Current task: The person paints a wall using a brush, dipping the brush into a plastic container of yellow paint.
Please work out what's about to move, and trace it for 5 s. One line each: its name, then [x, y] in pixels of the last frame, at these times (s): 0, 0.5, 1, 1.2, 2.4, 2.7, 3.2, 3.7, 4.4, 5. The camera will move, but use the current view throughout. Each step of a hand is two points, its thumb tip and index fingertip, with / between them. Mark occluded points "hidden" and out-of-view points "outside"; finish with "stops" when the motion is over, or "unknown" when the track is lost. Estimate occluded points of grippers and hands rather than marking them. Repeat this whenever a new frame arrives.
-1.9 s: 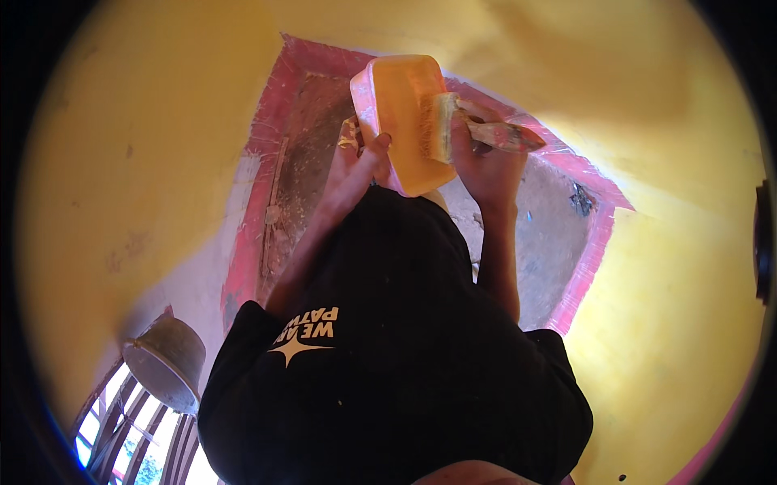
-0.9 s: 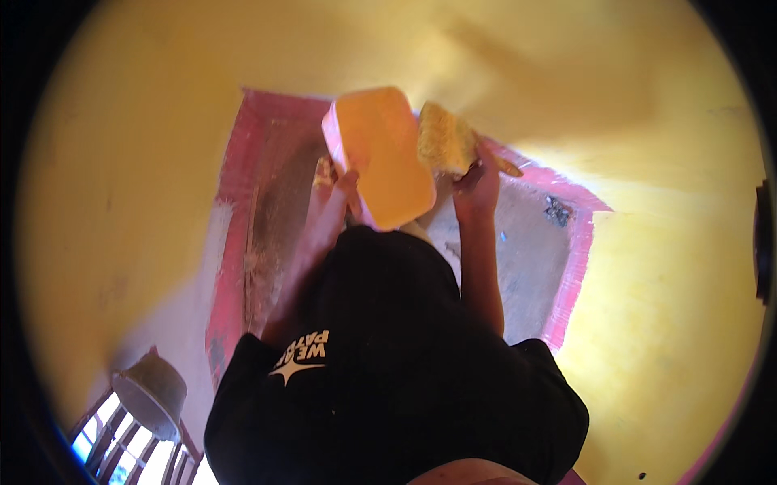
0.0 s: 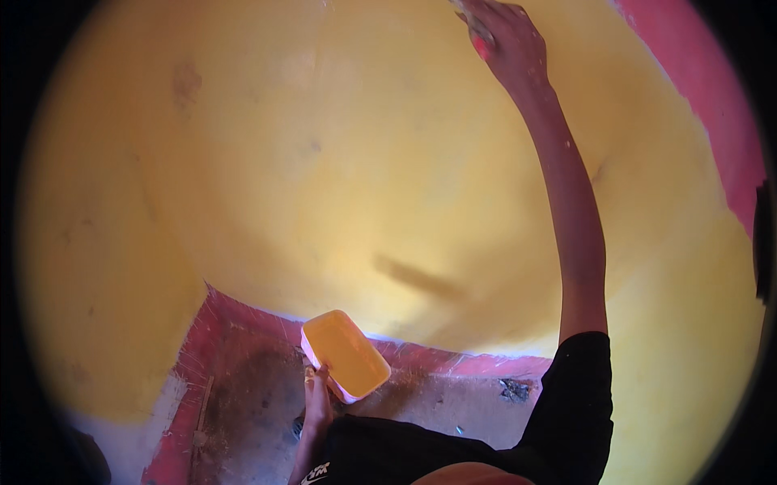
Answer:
pink plastic container of yellow paint: [345, 355] [341, 353] [336, 351] [337, 352] [337, 357] [331, 357] [326, 360] [320, 355] [328, 362] [333, 361]
wide paintbrush with red-tipped handle: [474, 24] [442, 99] outside [540, 23] [400, 231] [444, 148] [382, 242] [378, 289] [381, 352] [383, 327]
left hand: [323, 370]/[325, 361] [321, 365]/[320, 358] [313, 363]/[315, 356] [313, 365]/[316, 359] [314, 368]/[314, 362] [307, 370]/[309, 363] [302, 372]/[304, 368] [297, 364]/[299, 364] [309, 367]/[307, 363] [313, 366]/[312, 359]
right hand: [470, 20]/outside [453, 115]/[441, 86] [566, 2]/outside [541, 35]/[536, 17] [404, 242]/[397, 219] [441, 156]/[436, 139] [385, 251]/[379, 230] [372, 286]/[373, 275] [370, 347]/[372, 335] [374, 321]/[377, 310]

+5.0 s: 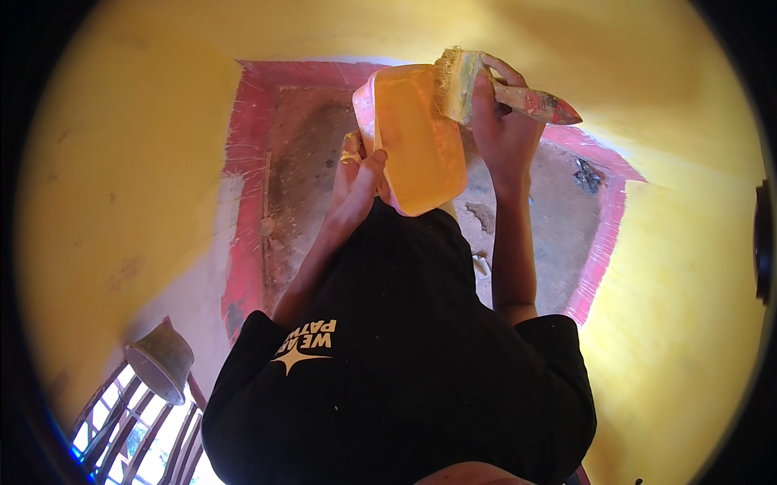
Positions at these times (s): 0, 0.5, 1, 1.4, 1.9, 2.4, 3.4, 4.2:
pink plastic container of yellow paint: [412, 138] [416, 134] [423, 138] [420, 117] [428, 104] [416, 97] [404, 112] [359, 129]
wide paintbrush with red-tipped handle: [495, 95] [506, 66] [543, 62] [598, 27] hidden hidden hidden hidden
left hand: [379, 151]/[380, 136] [384, 150]/[386, 126] [399, 152]/[392, 125] [387, 130]/[385, 115] [379, 117]/[394, 109] [367, 111]/[385, 104] [360, 124]/[374, 115] [317, 145]/[329, 139]
right hand: [480, 82]/[487, 65] [493, 52]/[497, 39] [542, 50]/[545, 38] [613, 20]/[617, 11] unknown

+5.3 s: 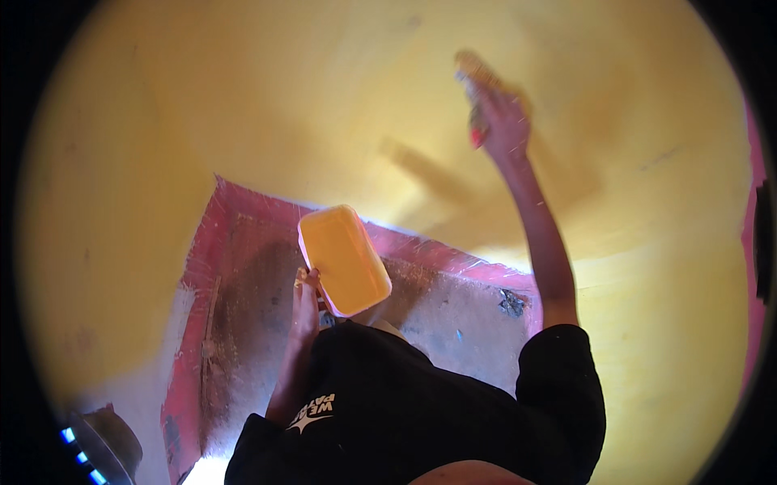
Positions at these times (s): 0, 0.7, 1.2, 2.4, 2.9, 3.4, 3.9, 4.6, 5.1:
pink plastic container of yellow paint: [344, 261] [326, 261] [318, 262] [316, 274] [319, 273] [321, 271] [323, 275] [329, 277] [339, 273]
wide paintbrush with red-tipped handle: [478, 95] [469, 77] [387, 169] [357, 272] [375, 263] [375, 230] [388, 212] [382, 250] [419, 227]
left hand: [309, 269]/[320, 267] [293, 271]/[304, 268] [290, 275]/[295, 270] [306, 282]/[300, 273] [299, 283]/[298, 275] [302, 282]/[300, 274] [303, 285]/[303, 278] [305, 286]/[308, 281] [316, 284]/[316, 274]
right hand: [482, 113]/[472, 79] [462, 77]/[461, 61] [390, 176]/[379, 157] [343, 269]/[347, 251] [360, 259]/[367, 243] [361, 225]/[367, 212] [377, 205]/[384, 194] [392, 242]/[386, 232] [431, 229]/[423, 221]

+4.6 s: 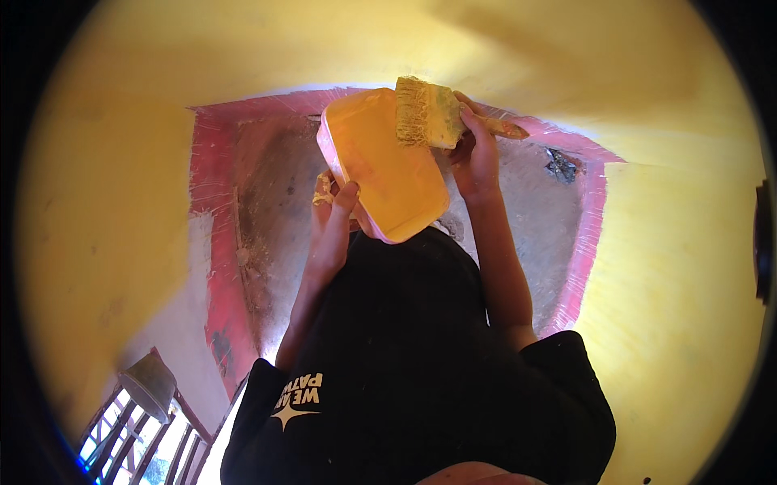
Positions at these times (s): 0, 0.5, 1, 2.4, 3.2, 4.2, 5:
pink plastic container of yellow paint: [384, 164] [399, 158] [396, 130] [413, 123] [391, 111] [401, 100] [412, 107]
wide paintbrush with red-tipped handle: [454, 119] [507, 90] hidden hidden hidden hidden hidden
left hand: [351, 184]/[352, 171] [368, 181]/[365, 163] [355, 147]/[355, 135] [370, 140]/[370, 127] [350, 129]/[353, 117] [361, 127]/[355, 121] [379, 135]/[373, 121]
right hand: [470, 109]/[457, 94] [525, 96]/[510, 82] unknown

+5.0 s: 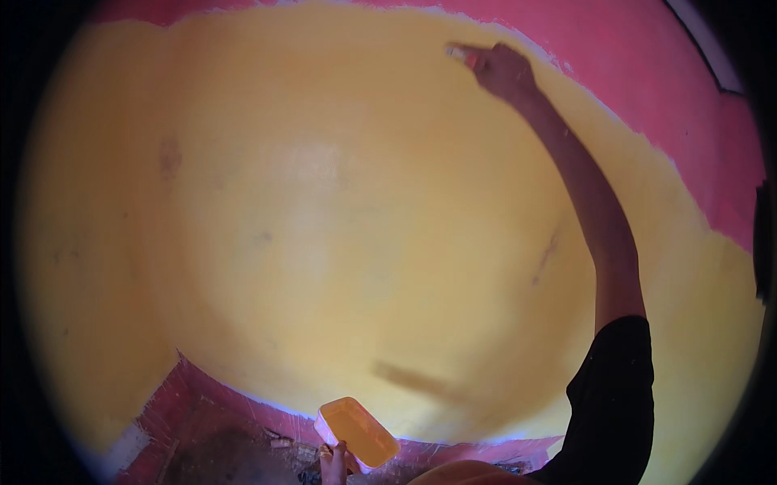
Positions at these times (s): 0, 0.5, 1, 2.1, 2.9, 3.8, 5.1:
pink plastic container of yellow paint: [356, 433] [347, 437] [334, 438] [320, 442] [316, 444] [320, 452] [331, 455]
wide paintbrush with red-tipped handle: [461, 55] [468, 61] [438, 169] [390, 332] [363, 357] [352, 441] [404, 426]
left hand: [336, 444]/[333, 438] [333, 449]/[328, 439] [318, 447]/[315, 441] [295, 449]/[301, 448] [292, 452]/[296, 450] [307, 456]/[305, 452] [307, 456]/[306, 451]
right hand: [463, 62]/[457, 52] [466, 55]/[483, 55] [446, 180]/[429, 150] [398, 336]/[384, 319] [366, 363]/[360, 346] [338, 445]/[344, 436] [410, 420]/[407, 416]

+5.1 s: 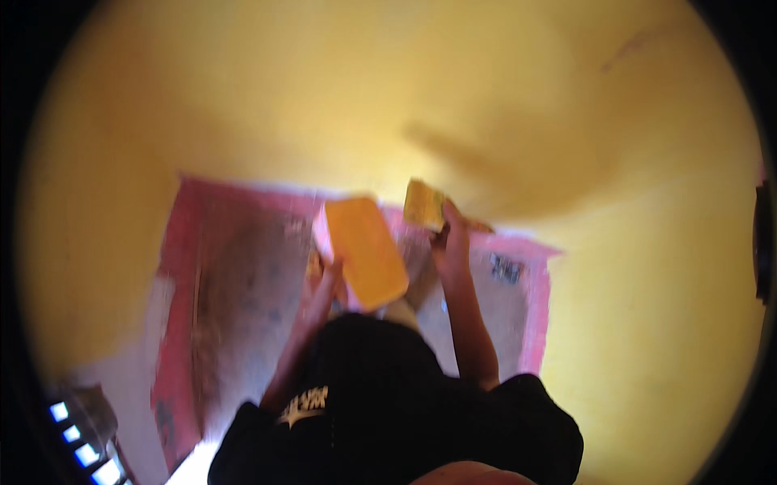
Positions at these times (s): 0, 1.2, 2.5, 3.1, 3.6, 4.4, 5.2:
wide paintbrush with red-tipped handle: [442, 212] [477, 67] [588, 31] [580, 60] [522, 112] [484, 94] [479, 102]
left hand: [334, 259]/[332, 249] [331, 259]/[336, 250] [328, 263]/[332, 257] [323, 261]/[326, 254] [325, 262]/[329, 255] [323, 277]/[330, 272] [317, 276]/[326, 268]
right hand: [450, 206]/[446, 200] [489, 74]/[466, 42] [582, 38]/[579, 8] [576, 60]/[568, 42] [521, 117]/[517, 86] [488, 102]/[480, 73] [482, 108]/[474, 80]

